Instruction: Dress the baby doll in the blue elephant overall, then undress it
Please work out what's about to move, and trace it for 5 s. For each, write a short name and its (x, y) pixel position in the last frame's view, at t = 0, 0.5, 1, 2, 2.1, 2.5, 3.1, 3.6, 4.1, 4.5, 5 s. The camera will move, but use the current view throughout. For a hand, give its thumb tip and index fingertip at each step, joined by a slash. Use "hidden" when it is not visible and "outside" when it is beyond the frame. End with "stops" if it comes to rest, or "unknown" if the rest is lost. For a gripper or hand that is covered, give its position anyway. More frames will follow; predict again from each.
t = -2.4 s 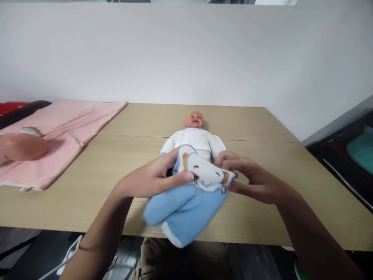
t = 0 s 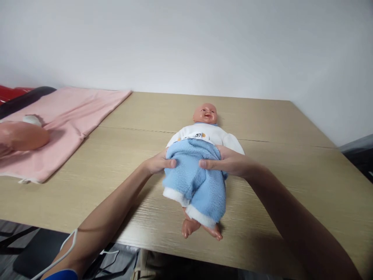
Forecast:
blue elephant overall: (196, 177) (198, 183) (199, 176) (202, 165) (204, 178) (205, 221) (197, 228) (197, 227) (198, 208) (199, 207) (201, 196)
right hand: (196, 167)/(184, 157) (205, 191)/(182, 166) (201, 183)/(182, 160) (202, 155)/(200, 153) (203, 165)/(198, 166) (203, 208)/(195, 210) (199, 216)/(195, 206) (200, 219)/(198, 201) (201, 206)/(200, 196) (204, 206)/(207, 206) (208, 197)/(212, 203)

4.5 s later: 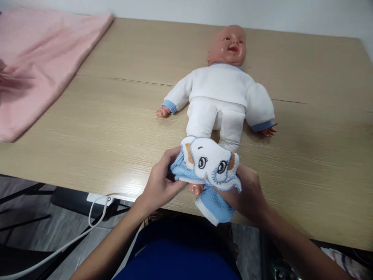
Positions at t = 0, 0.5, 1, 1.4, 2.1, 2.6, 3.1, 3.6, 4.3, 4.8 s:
blue elephant overall: (208, 176) (212, 165) (213, 163) (233, 174) (235, 176) (242, 177) (246, 179) (246, 180) (242, 172) (232, 176)
left hand: (193, 177)/(184, 150) (189, 165)/(189, 160) (193, 159)/(185, 143) (213, 150)/(208, 122) (286, 148)/(266, 144) (251, 175)/(251, 158) (241, 203)/(226, 186) (236, 214)/(236, 193) (235, 165)/(238, 158) (233, 163)/(235, 156)
right hand: (213, 175)/(218, 176) (221, 166)/(224, 173) (224, 166)/(227, 157) (260, 181)/(254, 168) (258, 174)/(254, 168) (257, 178)/(248, 160) (264, 174)/(245, 158) (259, 191)/(250, 185) (260, 177)/(249, 161) (253, 200)/(227, 178)

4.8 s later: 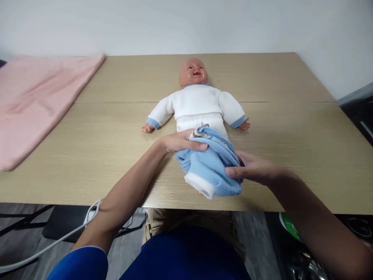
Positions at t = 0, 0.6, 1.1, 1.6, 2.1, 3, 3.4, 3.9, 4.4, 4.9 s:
blue elephant overall: (211, 162) (211, 160) (220, 154) (231, 164) (235, 170) (234, 175) (231, 167) (230, 160) (229, 159) (214, 152)
right hand: (225, 174)/(210, 166) (222, 166)/(217, 164) (216, 168)/(214, 150) (235, 166)/(239, 155) (243, 174)/(242, 168) (241, 175)/(240, 176) (236, 173)/(246, 166) (239, 165)/(244, 160) (246, 161)/(239, 153) (231, 126)/(229, 131)

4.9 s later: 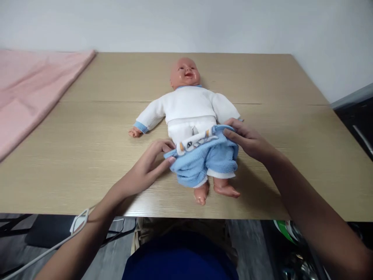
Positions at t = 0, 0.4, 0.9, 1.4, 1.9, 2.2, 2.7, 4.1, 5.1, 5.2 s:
blue elephant overall: (204, 157) (202, 154) (190, 134) (192, 137) (191, 133) (198, 137) (198, 137) (194, 134) (193, 140) (190, 142)
baby doll in white clothes: (191, 114) (191, 114) (191, 114) (188, 115) (190, 115) (193, 118) (194, 119) (192, 113) (189, 120) (188, 122)
left hand: (174, 159)/(172, 158) (180, 146)/(173, 146) (173, 104)/(168, 114) (171, 115)/(171, 121) (168, 107)/(174, 116) (172, 114)/(169, 123) (177, 112)/(171, 110) (167, 108)/(165, 117) (167, 105)/(165, 117) (165, 104)/(164, 116)
right hand: (222, 131)/(221, 135) (219, 125)/(220, 132) (206, 99)/(210, 108) (213, 113)/(209, 117) unknown

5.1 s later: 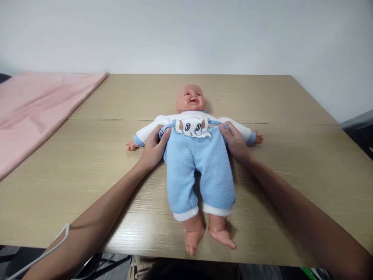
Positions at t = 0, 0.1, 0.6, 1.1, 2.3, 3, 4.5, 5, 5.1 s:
blue elephant overall: (198, 162) (195, 164) (196, 167) (193, 163) (188, 160) (191, 164) (193, 163) (195, 162) (196, 162)
left hand: (172, 128)/(169, 137) (170, 126)/(168, 136) (165, 120)/(165, 128) (164, 123)/(165, 129) (154, 141)/(155, 137) (146, 129)/(151, 130) unknown
right hand: (219, 122)/(221, 132) (218, 123)/(220, 133) (219, 125)/(219, 121) (162, 123)/(156, 123) (167, 116)/(158, 118) (161, 128)/(178, 133) (173, 109)/(183, 112) (176, 106)/(185, 108) (178, 105)/(187, 107)

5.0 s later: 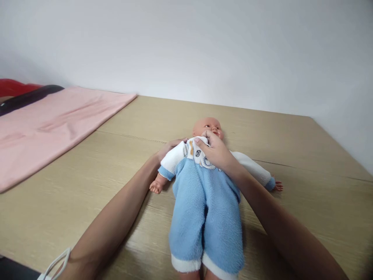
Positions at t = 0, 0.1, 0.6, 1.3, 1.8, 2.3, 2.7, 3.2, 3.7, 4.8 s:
blue elephant overall: (207, 200) (208, 201) (210, 204) (212, 206) (212, 206) (212, 206) (213, 205) (214, 206) (212, 205) (209, 209)
right hand: (194, 138)/(203, 141) (196, 138)/(205, 141) (192, 149)/(200, 151) (198, 148)/(201, 151) (196, 147)/(197, 152) (199, 149)/(202, 152) (207, 152)/(207, 151) (224, 167)/(232, 168) (248, 179)/(254, 177) (246, 176)/(257, 164)

